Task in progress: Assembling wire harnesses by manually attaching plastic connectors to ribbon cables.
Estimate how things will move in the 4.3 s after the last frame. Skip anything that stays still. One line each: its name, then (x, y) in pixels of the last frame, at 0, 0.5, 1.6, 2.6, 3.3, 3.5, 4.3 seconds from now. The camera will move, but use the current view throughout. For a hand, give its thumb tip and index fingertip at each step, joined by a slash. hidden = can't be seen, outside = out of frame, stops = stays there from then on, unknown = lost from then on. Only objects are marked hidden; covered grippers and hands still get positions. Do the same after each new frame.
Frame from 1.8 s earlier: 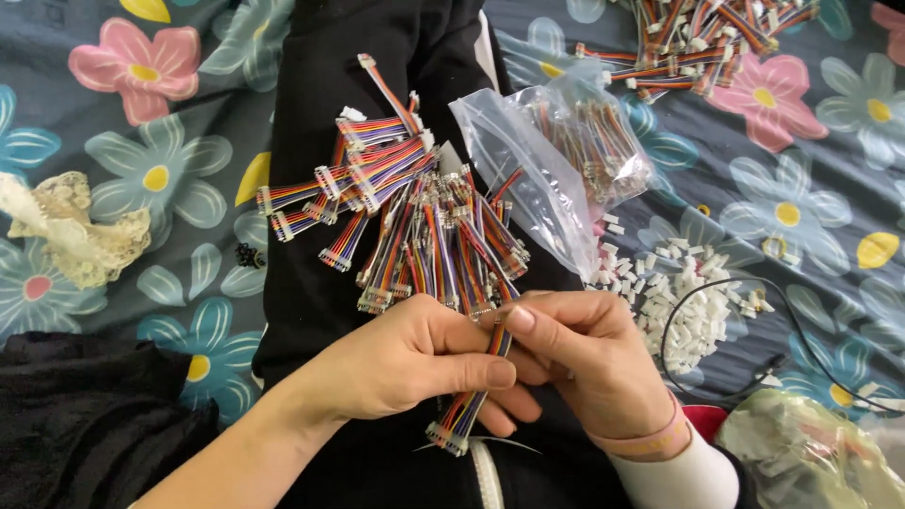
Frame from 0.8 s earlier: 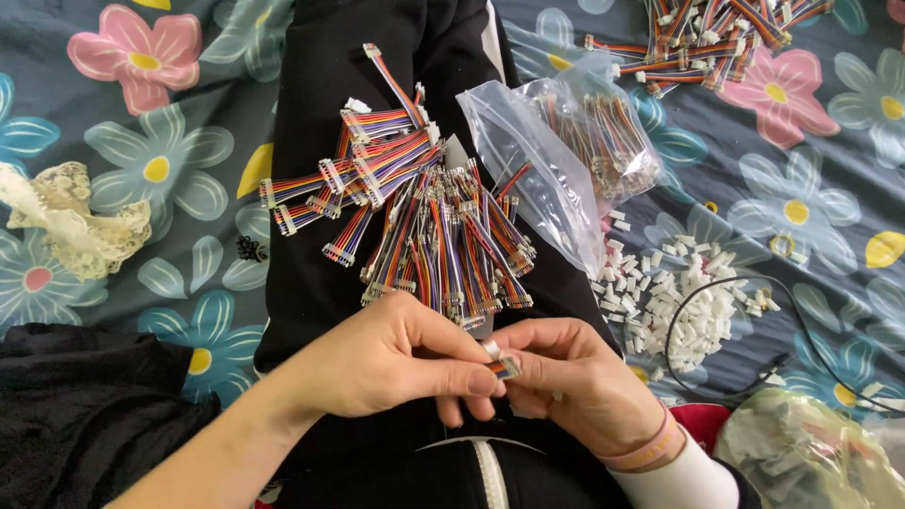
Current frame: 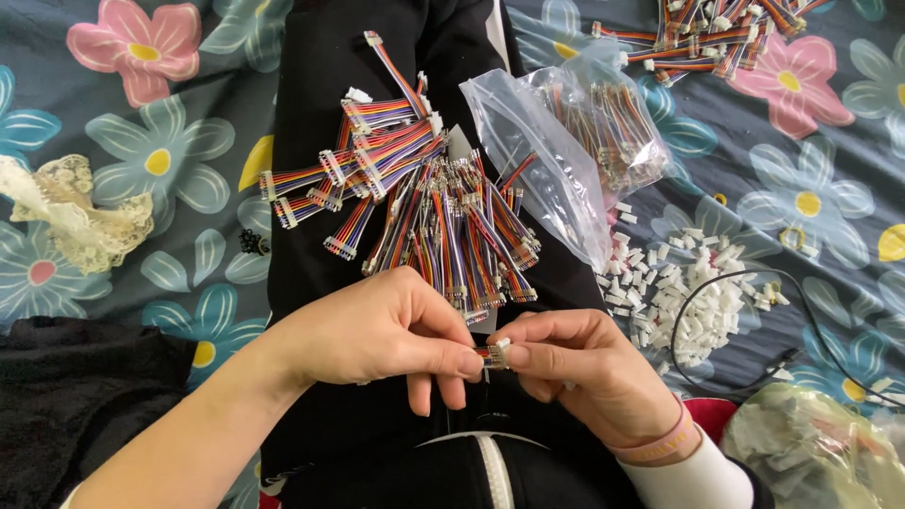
multicolored ribbon cable: (472, 358) (476, 357) (478, 359) (485, 329) (477, 329) (481, 325) (476, 308)
small white plastic connector: (502, 349) (499, 351) (499, 361) (504, 325) (496, 327) (496, 323) (515, 310)
left hand: (481, 372)/(472, 391) (480, 377)/(471, 394) (477, 372)/(469, 391) (500, 342)/(476, 375) (481, 333)/(447, 365) (481, 327)/(448, 365) (482, 315)/(470, 327)
right hand: (510, 354)/(494, 349) (509, 355)/(494, 347) (510, 360)/(496, 353) (509, 331)/(499, 325) (498, 333)/(489, 327) (494, 330)/(487, 325) (523, 316)/(514, 302)

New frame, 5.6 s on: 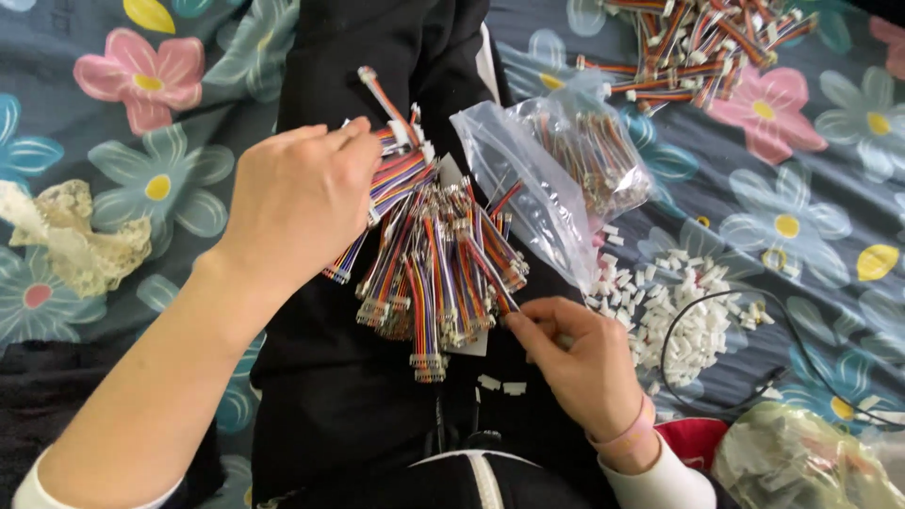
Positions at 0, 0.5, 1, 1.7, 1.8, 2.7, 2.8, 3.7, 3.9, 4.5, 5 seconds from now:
multicolored ribbon cable: (488, 271) (571, 240) (630, 218) (622, 214) (619, 214) (611, 208) (618, 206) (623, 195) (619, 194) (556, 196) (572, 206)
left hand: (342, 168)/(358, 163) (552, 349)/(571, 322) (597, 340)/(617, 295) (604, 313)/(627, 275) (613, 305)/(633, 270) (586, 290)/(595, 233) (580, 303)/(594, 244) (590, 299)/(608, 235) (596, 299)/(612, 230) (560, 272)/(576, 245) (592, 283)/(587, 250)
right hand: (513, 321)/(513, 324) (568, 296)/(569, 322) (583, 290)/(575, 334) (572, 272)/(567, 321) (573, 261)/(565, 323) (554, 284)/(550, 245) (569, 254)/(559, 236) (568, 250)/(559, 268) (570, 241)/(568, 254) (539, 260)/(532, 253) (561, 247)/(565, 243)

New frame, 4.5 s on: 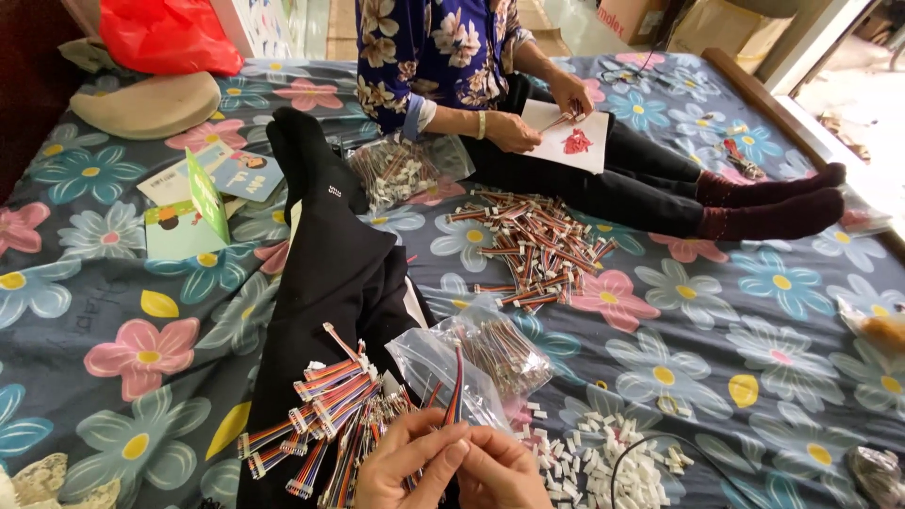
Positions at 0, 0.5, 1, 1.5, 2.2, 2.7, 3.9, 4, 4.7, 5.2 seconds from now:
multicolored ribbon cable: (457, 392) (467, 397) (478, 405) (488, 424) (477, 386) (483, 394) (472, 414) (475, 413) (430, 413) (440, 421)
left hand: (461, 445)/(469, 424) (480, 448)/(477, 426) (516, 461)/(510, 411) (492, 451)/(489, 428) (490, 451)/(478, 383) (487, 448)/(491, 404) (481, 478)/(478, 436) (479, 462)/(481, 426) (440, 430)/(461, 427) (451, 435)/(467, 445)
right hand: (460, 443)/(454, 439) (471, 429)/(474, 425) (469, 448)/(468, 388) (481, 439)/(500, 366) (457, 461)/(465, 390) (460, 457)/(457, 408) (517, 403)/(508, 384) (493, 423)/(476, 413) (447, 468)/(451, 495) (455, 449)/(471, 451)

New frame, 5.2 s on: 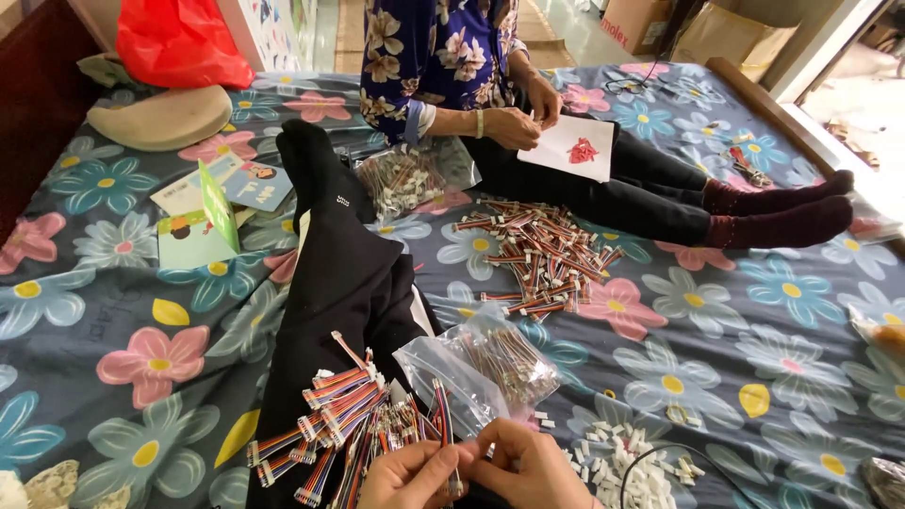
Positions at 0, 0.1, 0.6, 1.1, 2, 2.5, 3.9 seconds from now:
multicolored ribbon cable: (445, 431) (439, 425) (442, 435) outside outside (432, 507) (496, 347)
small white plastic connector: hidden hidden hidden hidden (452, 476) (477, 491) (506, 349)
left hand: (456, 446)/(472, 456) (449, 437)/(475, 453) (470, 459)/(445, 497) (474, 491)/(492, 492) (445, 489)/(456, 499) outside (503, 342)/(512, 351)
right hand: (461, 460)/(477, 462) (471, 469)/(486, 467) (455, 484)/outside (475, 454)/(450, 452) (469, 464)/(447, 445) (475, 462)/(460, 465) (521, 348)/(500, 350)

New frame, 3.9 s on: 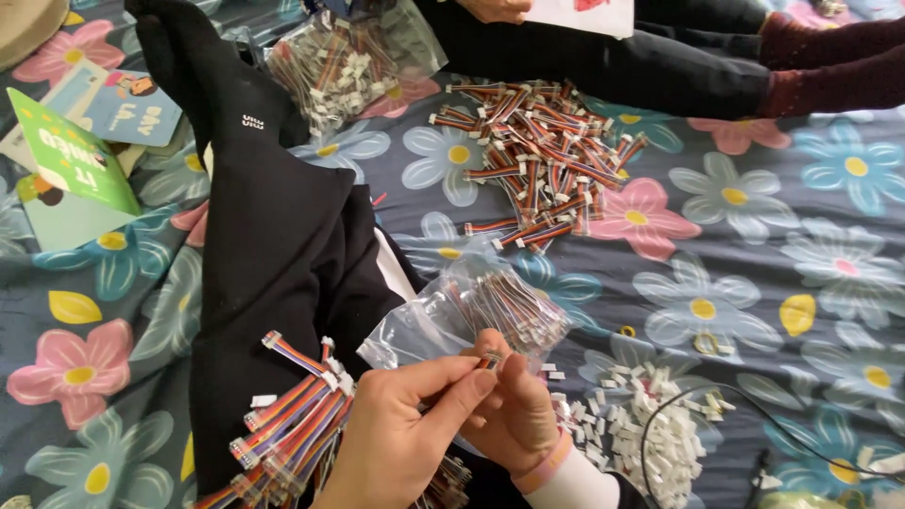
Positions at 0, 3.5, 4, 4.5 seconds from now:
multicolored ribbon cable: (478, 369) outside outside outside
small white plastic connector: (493, 359) outside outside outside
right hand: (515, 359)/(485, 360) outside outside outside

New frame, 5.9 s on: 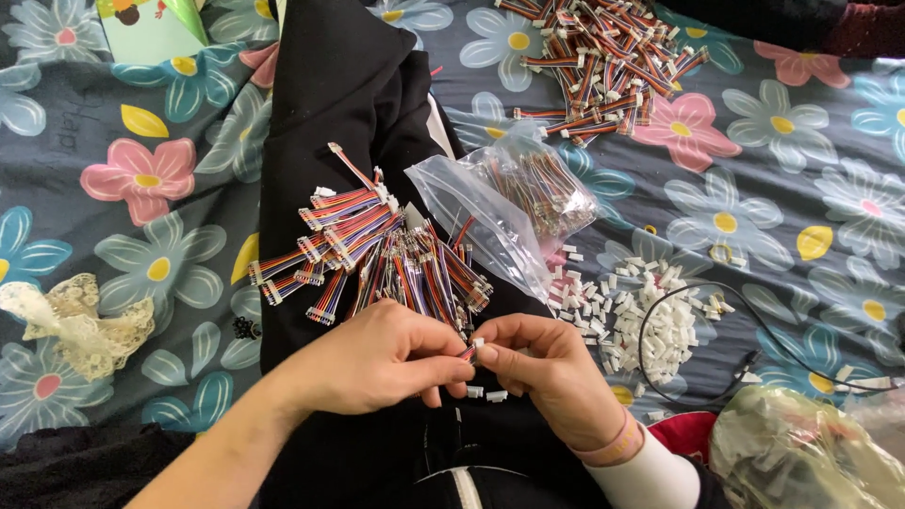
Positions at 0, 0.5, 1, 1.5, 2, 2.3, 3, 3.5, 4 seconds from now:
multicolored ribbon cable: (461, 356) (454, 350) (457, 350) (453, 351) (455, 340) (357, 206) (341, 225) stops
multicolored ribbon cable: hidden hidden hidden (465, 283) (465, 283) (462, 276) (468, 308) (447, 333) (442, 401)
left hand: (471, 373)/(458, 396) (464, 363)/(447, 388) (459, 364)/(452, 395) (452, 358)/(426, 389) (455, 349)/(437, 363) (366, 217)/(360, 214) (471, 343)/(480, 346) (446, 308)/(477, 312) (484, 361)/(504, 371)
right hand: (480, 351)/(474, 344) (473, 353)/(465, 346) (468, 356)/(463, 350) (461, 358)/(457, 351) (469, 349)/(462, 344) (482, 314)/(488, 309) (479, 360)/(481, 400) (458, 382)/(447, 413) (478, 330)/(461, 343)

